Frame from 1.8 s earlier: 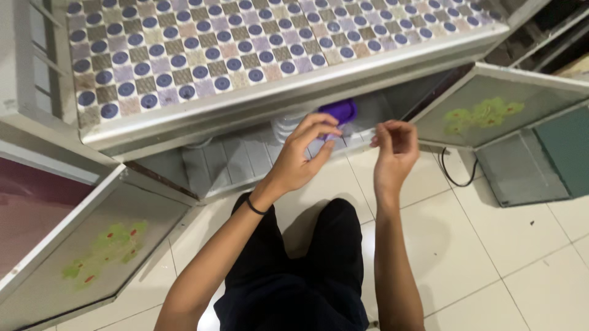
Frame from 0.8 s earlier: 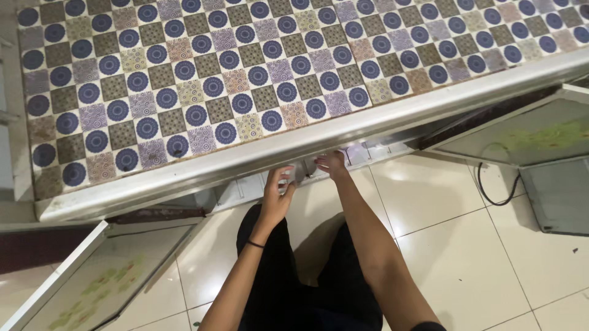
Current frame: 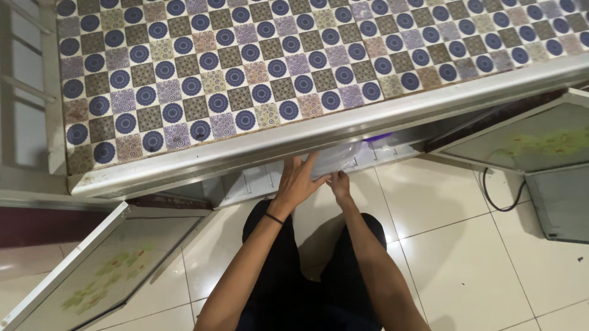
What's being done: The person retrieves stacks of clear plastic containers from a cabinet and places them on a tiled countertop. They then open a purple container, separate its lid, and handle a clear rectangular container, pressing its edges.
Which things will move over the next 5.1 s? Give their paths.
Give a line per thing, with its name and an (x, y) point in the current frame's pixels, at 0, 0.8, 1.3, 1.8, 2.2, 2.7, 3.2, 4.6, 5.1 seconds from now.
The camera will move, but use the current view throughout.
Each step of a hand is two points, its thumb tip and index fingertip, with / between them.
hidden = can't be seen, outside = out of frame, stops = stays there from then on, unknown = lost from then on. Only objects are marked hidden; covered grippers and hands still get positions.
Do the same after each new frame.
stack of clear rectangular containers: (333, 158) (430, 221) outside outside outside hidden outside outside outside
left hand: (329, 180)/(317, 144) (398, 250)/(433, 228) (572, 295)/outside outside unknown
right hand: (332, 164)/(327, 169) (398, 223)/(389, 225) (503, 251)/(482, 249) outside/(576, 190) outside outside outside outside outside

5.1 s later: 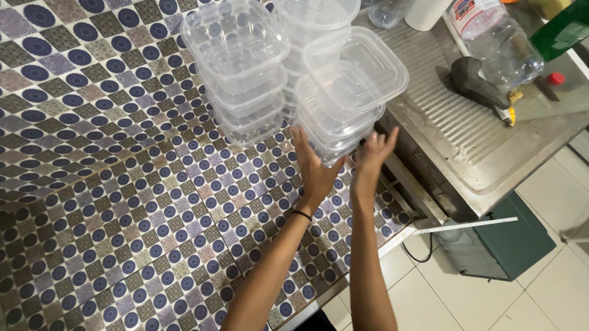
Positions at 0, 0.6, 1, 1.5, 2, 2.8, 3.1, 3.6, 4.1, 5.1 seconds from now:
stack of clear rectangular containers: (345, 97) (351, 92) (360, 88) (349, 98) stops
left hand: (349, 154)/(298, 126) (352, 154)/(307, 116) (356, 157)/(307, 117) (375, 247)/(335, 200) outside outside outside outside outside outside
right hand: (377, 137)/(400, 127) (372, 130)/(385, 120) (383, 125)/(386, 109) (376, 221)/(365, 223) outside outside outside (206, 314)/(205, 315) (238, 319)/(238, 319) outside

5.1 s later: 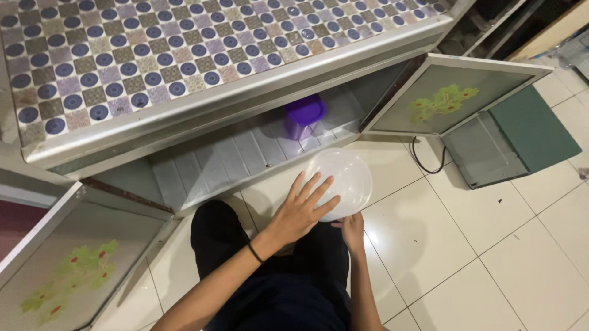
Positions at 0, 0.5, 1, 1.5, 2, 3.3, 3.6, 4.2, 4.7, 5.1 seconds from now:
stack of clear round containers: (337, 186) (357, 177) (374, 9) outside outside outside outside stops
left hand: (317, 215)/(339, 196) (333, 228)/(362, 193) (334, 102)/(380, 19) outside outside outside outside (307, 182)/(317, 154) (273, 154)/(272, 143) (250, 116)/(240, 112)
right hand: (348, 207)/(343, 203) (362, 206)/(354, 201) (385, 106)/(371, 100) (355, 17)/(342, 31) outside outside outside (302, 176)/(301, 194) (296, 163)/(294, 174) (328, 165)/(325, 176)

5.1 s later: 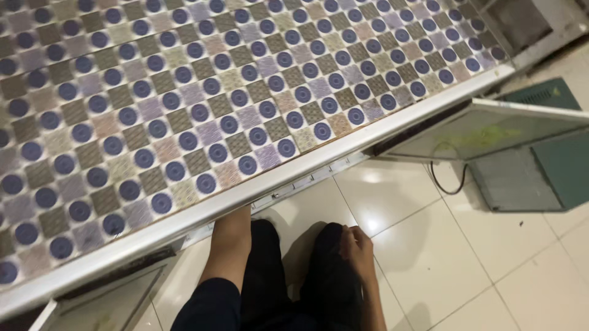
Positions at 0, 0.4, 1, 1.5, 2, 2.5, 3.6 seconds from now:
stack of clear squarish containers: hidden hidden (286, 180) (285, 181) (297, 183) (334, 197) outside
left hand: (248, 152)/(235, 145) (256, 159)/(240, 153) (278, 198)/(260, 194) (276, 223)/(276, 198) (291, 208)/(293, 189) (354, 255)/(352, 237) outside
right hand: (345, 227)/(341, 237) (345, 231)/(342, 242) (296, 222)/(298, 221) (279, 182)/(274, 186) (297, 197)/(295, 198) (338, 229)/(333, 231) (493, 215)/(457, 208)

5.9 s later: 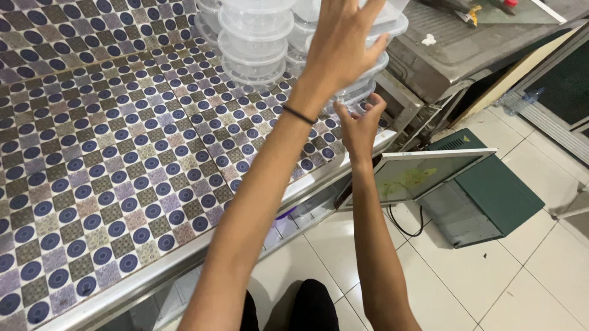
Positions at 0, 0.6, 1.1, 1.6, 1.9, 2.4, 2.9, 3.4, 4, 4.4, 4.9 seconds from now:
stack of clear squarish containers: (361, 64) outside stops
purple lidded container: (286, 215) (286, 215) (286, 215) (286, 215) (286, 215) (286, 215) (293, 259) (342, 327) (195, 220) (123, 88) (137, 58)
shallow clear rectangular container: hidden hidden hidden hidden hidden (320, 200) (342, 239) (418, 280) (374, 112) (269, 94) (259, 67)
left hand: (389, 35)/outside (324, 262)/(328, 228) (301, 273)/(305, 257) (290, 209)/(285, 204) (285, 211)/(279, 205) (271, 218)/(271, 221) (282, 270)/(276, 264) (319, 325)/(306, 316) (162, 257)/(148, 247) (92, 119)/(85, 128) (106, 147)/(95, 139)
right hand: (338, 102)/(373, 93) (319, 251)/(316, 257) (295, 267)/(301, 281) (307, 200)/(309, 208) (307, 194)/(308, 193) (311, 208)/(312, 212) (332, 269)/(333, 272) outside (351, 220)/(347, 226) (282, 138)/(279, 148) (353, 295)/(363, 303)

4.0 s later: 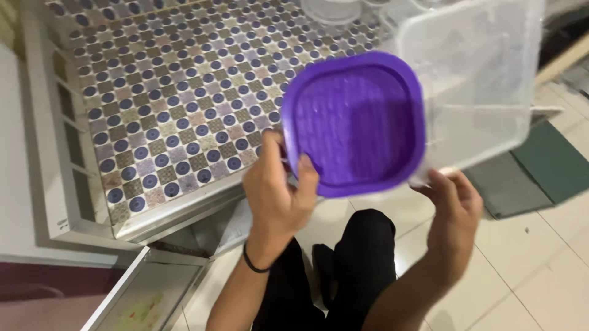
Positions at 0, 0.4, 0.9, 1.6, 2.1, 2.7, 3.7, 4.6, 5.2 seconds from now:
purple lidded container: (353, 125) (290, 25) (286, 5) (284, 3) (284, 3) (284, 3) (284, 3) (284, 3) (256, 12)
shallow clear rectangular container: (469, 87) (361, 61) (358, 34) (358, 34) (358, 34) (358, 34) (358, 23) outside outside
blue stool with metal legs: hidden hidden hidden (443, 317) (322, 228) (306, 217) hidden hidden hidden
left hand: (306, 155)/(292, 148) (254, 45)/(243, 53) (240, 75)/(228, 68) (265, 88)/(232, 76) (260, 79)/(227, 73) (260, 84)/(222, 77) (250, 80)/(232, 69) (260, 93)/(223, 58) (286, 54)/outside
right hand: (434, 172)/(427, 178) (377, 97)/(370, 106) (395, 255)/(402, 264) (363, 246)/(362, 247) (374, 210)/(369, 208) (369, 203)/(352, 199) (383, 19)/outside outside outside

